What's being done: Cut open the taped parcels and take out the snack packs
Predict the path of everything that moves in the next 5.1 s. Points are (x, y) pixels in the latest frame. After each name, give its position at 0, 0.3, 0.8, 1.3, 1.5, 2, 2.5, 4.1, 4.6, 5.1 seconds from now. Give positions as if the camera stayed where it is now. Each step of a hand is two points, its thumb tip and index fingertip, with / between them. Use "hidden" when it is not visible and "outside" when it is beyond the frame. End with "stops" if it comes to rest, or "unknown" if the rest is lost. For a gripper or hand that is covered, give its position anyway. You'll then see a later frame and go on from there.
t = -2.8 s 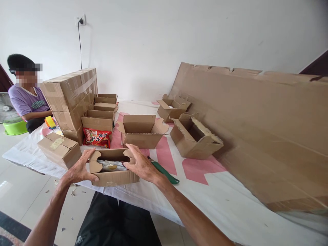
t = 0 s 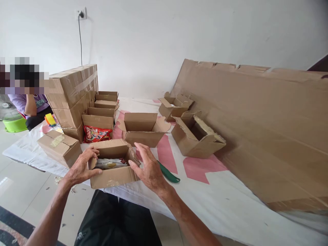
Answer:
open cardboard box with notched flaps: (113, 165) (111, 165) (111, 166) (110, 166) (111, 166) (112, 166) (112, 166) (110, 173) stops
white Super Meal snack packs: (111, 163) (111, 163) (111, 163) (106, 164) (107, 164) (106, 165) (105, 164) (108, 141) (113, 128) (106, 135)
left hand: (101, 170)/(97, 162) (93, 165)/(95, 159) (93, 170)/(90, 173) (98, 160)/(99, 164) (94, 163)/(102, 164) (92, 167)/(89, 165) (99, 174)/(92, 155) (99, 149)/(97, 139) (114, 154)/(113, 135) (97, 145)/(97, 138)
right hand: (132, 159)/(132, 143) (136, 155)/(131, 142) (130, 154)/(123, 154) (113, 166)/(110, 162) (114, 166)/(111, 160) (116, 167)/(113, 165) (116, 163)/(115, 169) (116, 127)/(117, 132) (112, 132)/(105, 126) (121, 132)/(111, 130)

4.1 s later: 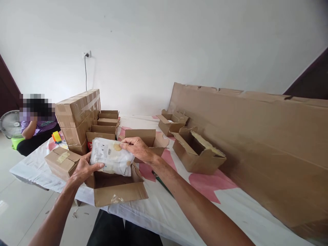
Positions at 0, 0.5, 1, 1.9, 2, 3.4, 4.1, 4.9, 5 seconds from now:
white Super Meal snack packs: (112, 156) (116, 145) (110, 150) (102, 141) (105, 142) (106, 142) (106, 145) stops
left hand: (104, 164)/(102, 154) (118, 169)/(117, 151) (103, 160)/(102, 154) (97, 151)/(94, 146) (99, 151)/(97, 146) (104, 152)/(101, 148) (105, 155)/(101, 151) stops
right hand: (119, 144)/(120, 148) (116, 148)/(109, 143) (123, 148)/(114, 146) (130, 162)/(128, 155) (128, 157)/(125, 150) (115, 144)/(114, 141) (115, 147)/(113, 146) stops

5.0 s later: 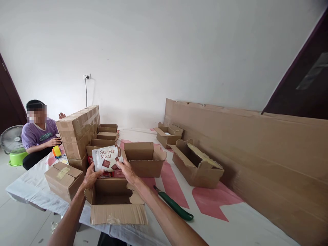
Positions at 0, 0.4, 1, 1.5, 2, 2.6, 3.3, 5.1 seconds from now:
white Super Meal snack packs: (107, 159) (107, 159) (107, 159) (107, 159) (107, 157) (109, 124) (171, 184) (162, 218)
red snack pack: (107, 174) (107, 174) (107, 174) (107, 174) (107, 174) (107, 174) (103, 163) (107, 145)
left hand: (106, 170)/(102, 165) (106, 170)/(101, 165) (105, 170)/(101, 165) (106, 170)/(102, 164) (106, 166)/(102, 162) (103, 141)/(98, 127) (104, 171)/(101, 169) (109, 149)/(105, 149)
right hand: (116, 162)/(115, 159) (116, 162)/(115, 159) (116, 162)/(115, 157) (116, 162)/(115, 157) (114, 161)/(113, 159) (120, 137)/(120, 129) (174, 192)/(173, 189) (179, 229)/(168, 215)

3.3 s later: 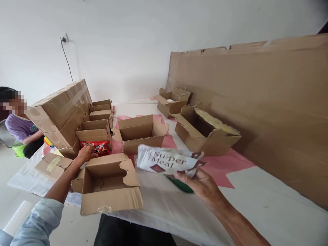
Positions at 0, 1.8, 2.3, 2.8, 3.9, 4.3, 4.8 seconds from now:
white Super Meal snack packs: (168, 161) (159, 194) stops
red snack pack: (96, 148) (98, 127) (98, 124) (108, 121) hidden hidden hidden
empty open cardboard box: (140, 134) (140, 134) (140, 134) (140, 134) (98, 127) (98, 125) (99, 123)
left hand: (98, 156)/(94, 155) (101, 131)/(98, 131) (102, 133)/(100, 131) (114, 118)/(110, 121) (97, 140)/(96, 139) (101, 142)/(103, 139) (103, 140)/(103, 137)
right hand: (172, 171)/(171, 166) (175, 204)/(164, 189) unknown

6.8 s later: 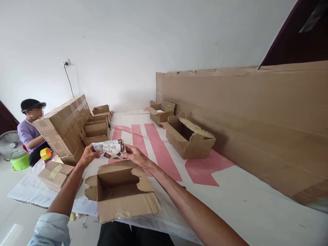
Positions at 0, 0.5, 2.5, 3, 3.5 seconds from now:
open cardboard box with notched flaps: (121, 189) (124, 189) (118, 185) (115, 192) (117, 195)
white Super Meal snack packs: (109, 149) (99, 148) stops
left hand: (103, 152)/(100, 147) (96, 150)/(92, 148) (92, 161)/(92, 158) (100, 185)/(101, 176) (103, 201)/(99, 182)
right hand: (121, 154)/(119, 149) (137, 158)/(132, 161) (183, 193)/(154, 179) unknown

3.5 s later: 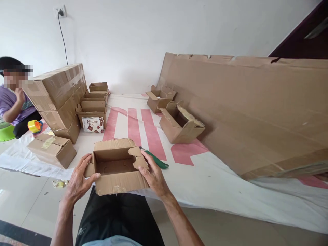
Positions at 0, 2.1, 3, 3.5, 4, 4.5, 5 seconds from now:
open cardboard box with notched flaps: (117, 166) (119, 162) (124, 144) (124, 136) (122, 129) stops
small taped cardboard parcel: (52, 150) (52, 150) (52, 150) (52, 150) (52, 150) (52, 150) (58, 153)
left hand: (98, 172)/(93, 155) (101, 174)/(99, 172) (107, 154)/(103, 155) (111, 145)/(106, 132) (111, 133)/(106, 123) (110, 144)/(107, 136) (70, 158)/(64, 148)
right hand: (139, 165)/(140, 151) (160, 162)/(150, 145) (148, 158)/(148, 145) (131, 152)/(132, 137) (126, 138)/(131, 130) (131, 147)/(135, 140) (129, 155)/(128, 149)

